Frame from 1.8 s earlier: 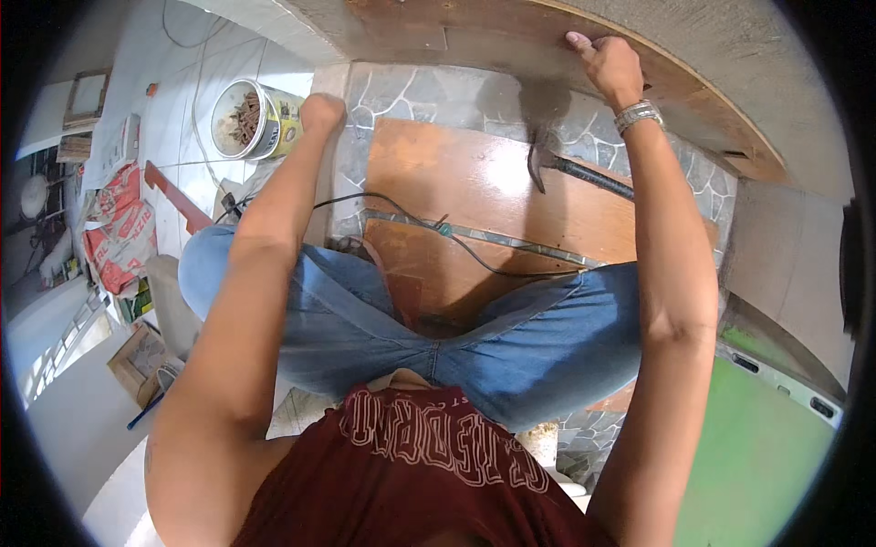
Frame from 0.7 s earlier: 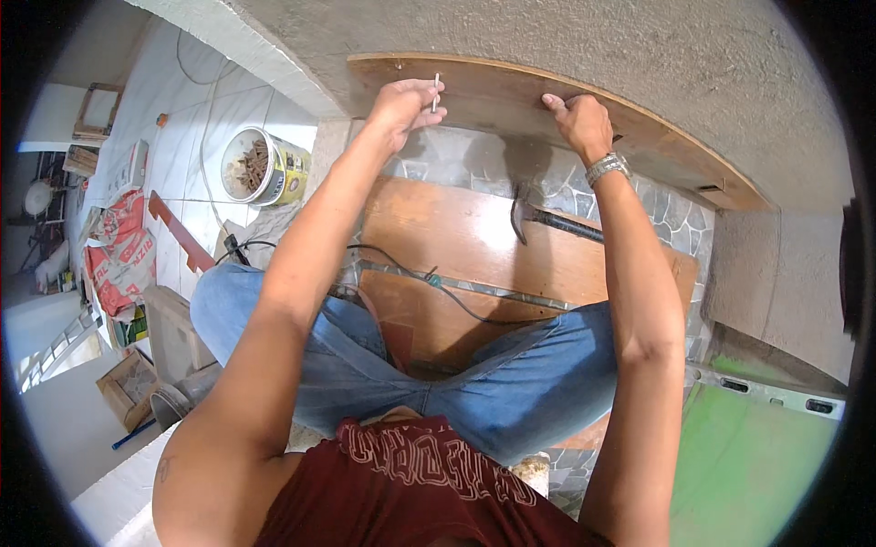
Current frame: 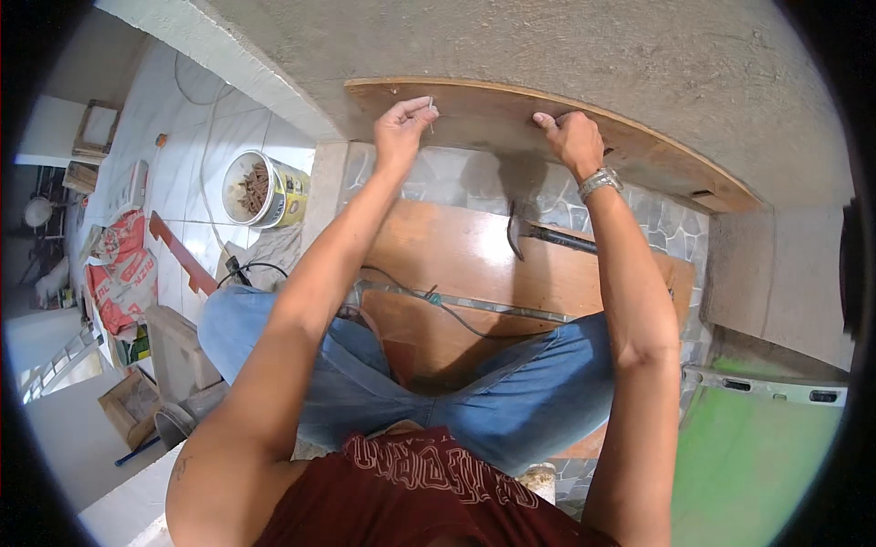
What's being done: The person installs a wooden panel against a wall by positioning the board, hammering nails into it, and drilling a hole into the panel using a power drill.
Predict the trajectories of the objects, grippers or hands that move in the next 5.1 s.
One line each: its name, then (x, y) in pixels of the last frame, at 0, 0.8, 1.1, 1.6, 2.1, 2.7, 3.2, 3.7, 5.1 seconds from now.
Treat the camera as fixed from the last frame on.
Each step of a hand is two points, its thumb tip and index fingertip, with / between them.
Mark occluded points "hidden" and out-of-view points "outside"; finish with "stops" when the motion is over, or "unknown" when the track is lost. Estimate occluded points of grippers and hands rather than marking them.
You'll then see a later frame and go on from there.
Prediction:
claw hammer with black handle: (543, 234) (543, 234) (543, 234) (553, 230) (505, 206) (439, 140) (424, 127) (433, 129) (526, 254)
metal nail: (431, 115) (437, 99) stops
left hand: (434, 111)/(426, 98) (440, 104)/(394, 125) (423, 101)/(411, 121) (396, 94)/(383, 123) (393, 98)/(376, 128) (404, 92)/(386, 122) (400, 93)/(386, 119) (406, 94)/(390, 123) (355, 77)/(354, 87)
right hand: (537, 118)/(560, 138) (540, 118)/(565, 139) (549, 118)/(572, 137) (562, 241)/(574, 221) (525, 208)/(545, 196) (490, 145)/(521, 121) (473, 131)/(506, 106) (485, 149)/(516, 123) (524, 264)/(547, 246)

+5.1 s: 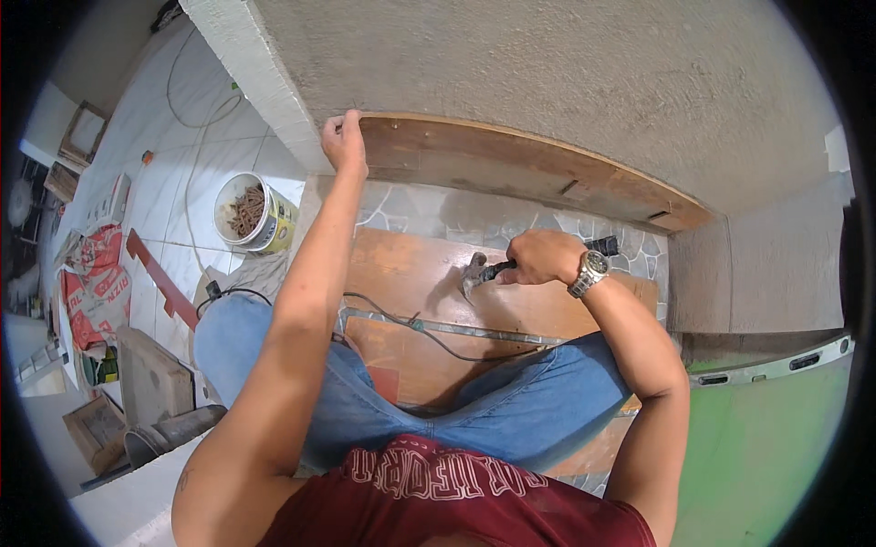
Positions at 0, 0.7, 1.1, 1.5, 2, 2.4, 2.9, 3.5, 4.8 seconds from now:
claw hammer with black handle: (509, 267) (498, 250) (527, 255) (532, 247) (495, 275) (504, 263) (482, 275) (436, 290) (690, 312)
left hand: (354, 112)/(352, 121) (336, 114)/(334, 118) (346, 107)/(344, 115) (344, 120)/(346, 125) (633, 228)/(663, 211) (644, 199)/(671, 196) (593, 215)/(632, 196) (584, 226)/(605, 206) (663, 200)/(642, 213)
right hand: (504, 282)/(523, 266) (486, 271)/(507, 257) (497, 277)/(508, 259) (512, 279)/(512, 257) (491, 296)/(482, 281) (496, 282)/(488, 268) (470, 294)/(457, 274) (434, 321)/(414, 307) (677, 317)/(683, 331)

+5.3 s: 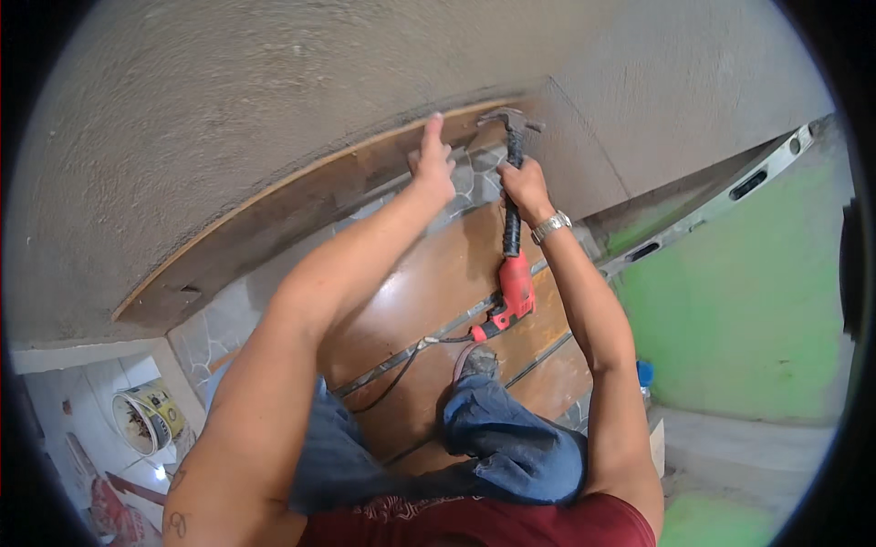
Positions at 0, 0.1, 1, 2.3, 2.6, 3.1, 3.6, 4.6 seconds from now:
claw hammer with black handle: (515, 161) (503, 163) (532, 239) (416, 281) stops
red power drill: (516, 287) (516, 287) (516, 287) (509, 286) (500, 278) (515, 229) (499, 223) (493, 221)
left hand: (439, 116)/(431, 135) (429, 109)/(417, 130) (422, 101)/(412, 122) (411, 111)/(406, 147) (409, 104)/(399, 141) (406, 103)/(400, 127) (408, 103)/(397, 128) unknown
right hand: (501, 165)/(509, 174) (487, 166)/(496, 173) (520, 251)/(525, 249) (503, 307)/(501, 303) (504, 304)/(492, 295) (515, 263)/(509, 242) (499, 261)/(493, 241) (492, 259)/(487, 238)

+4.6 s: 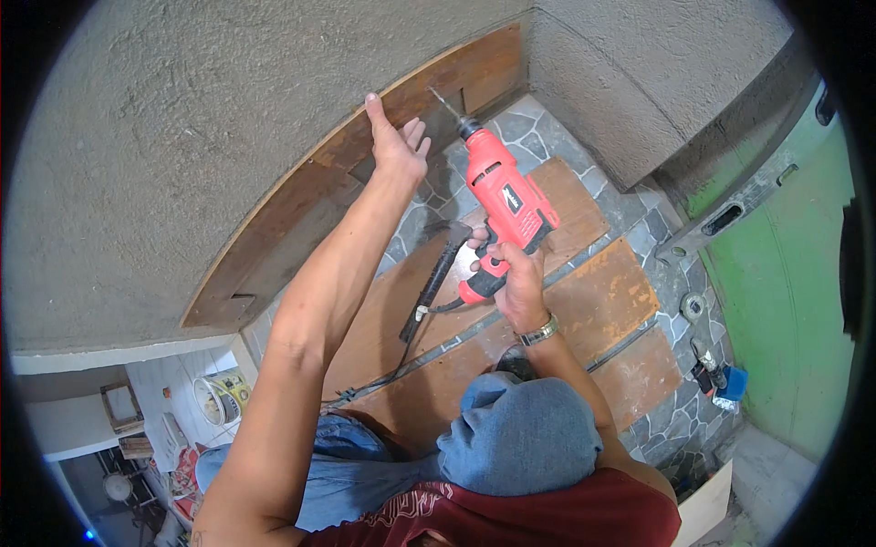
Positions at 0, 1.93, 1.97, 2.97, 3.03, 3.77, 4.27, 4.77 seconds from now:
red power drill: (506, 198) (489, 177) stops
right hand: (497, 247)/(493, 221) (484, 219)/(473, 198) (484, 220)/(474, 199) (483, 227)/(476, 203) stops

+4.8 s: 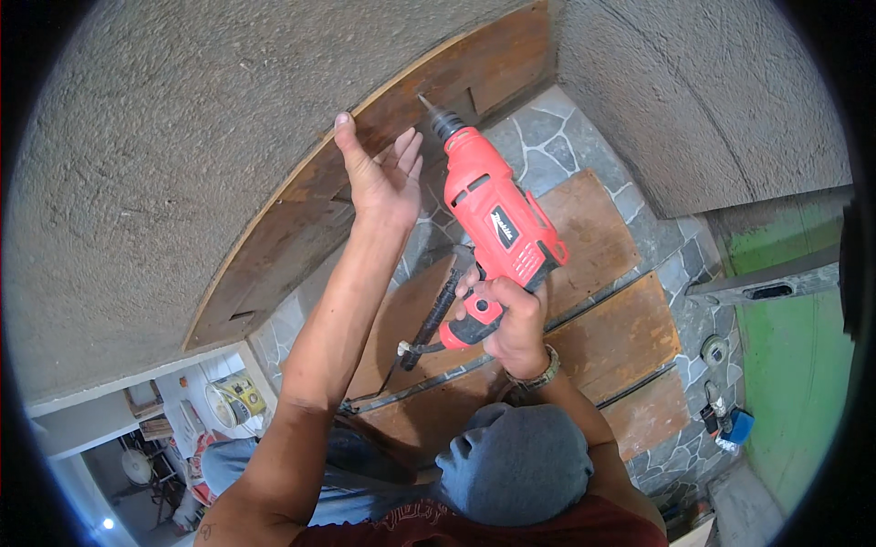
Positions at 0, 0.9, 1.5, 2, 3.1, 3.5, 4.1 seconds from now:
red power drill: (495, 222) (494, 221) (494, 221) (495, 222) (515, 214) (514, 211) (500, 219)
left hand: (340, 119)/(396, 137) (334, 120)/(396, 131) (336, 121)/(398, 137) (339, 122)/(396, 141) (364, 109)/(414, 122) (377, 105)/(419, 119) (347, 123)/(402, 141)
right hand: (483, 282)/(482, 261) (482, 281)/(481, 260) (481, 282)/(479, 255) (482, 284)/(481, 260) (537, 276)/(509, 235) (524, 277)/(502, 229) (504, 292)/(484, 258)

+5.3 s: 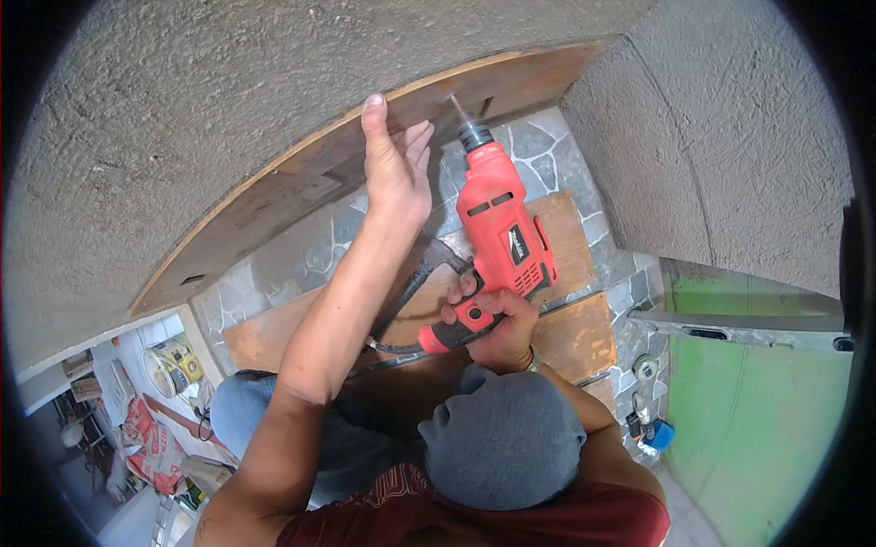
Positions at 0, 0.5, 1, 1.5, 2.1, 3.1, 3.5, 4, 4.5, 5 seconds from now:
left hand: (370, 103)/(407, 117) (372, 102)/(409, 117) (375, 101)/(406, 113) (389, 97)/(406, 109) (384, 101)/(398, 115) stops

